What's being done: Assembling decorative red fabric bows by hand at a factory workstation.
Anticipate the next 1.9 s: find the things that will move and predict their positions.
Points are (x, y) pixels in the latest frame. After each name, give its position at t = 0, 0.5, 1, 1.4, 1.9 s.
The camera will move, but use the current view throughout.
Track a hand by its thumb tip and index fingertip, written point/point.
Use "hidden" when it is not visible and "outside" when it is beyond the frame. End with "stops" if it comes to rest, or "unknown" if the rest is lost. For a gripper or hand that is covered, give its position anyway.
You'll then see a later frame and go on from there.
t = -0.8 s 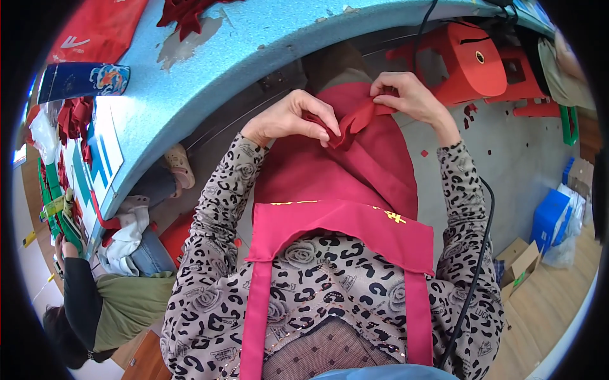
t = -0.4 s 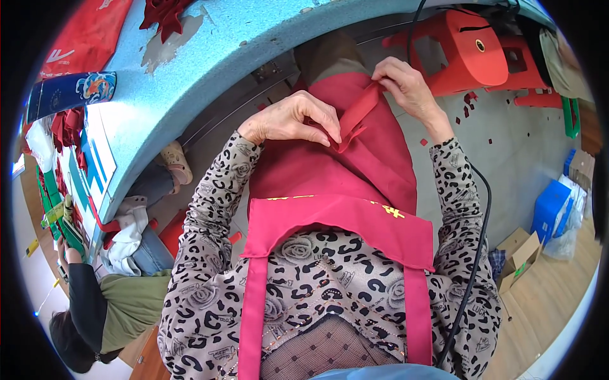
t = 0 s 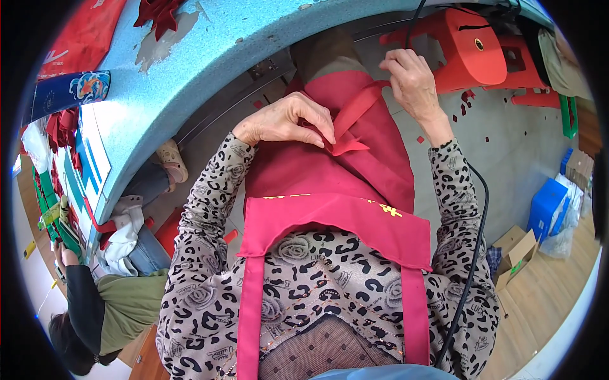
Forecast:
red fabric ribbon: (348, 122) (344, 134) (343, 137) (352, 133) (358, 128)
left hand: (322, 147)/(331, 141) (319, 148)/(328, 143) (320, 150)/(330, 144) (329, 146)/(340, 137) (332, 147)/(345, 136)
right hand: (392, 71)/(386, 68) (352, 103)/(350, 98) (351, 113)/(351, 102) (365, 101)/(367, 94) (370, 94)/(371, 84)

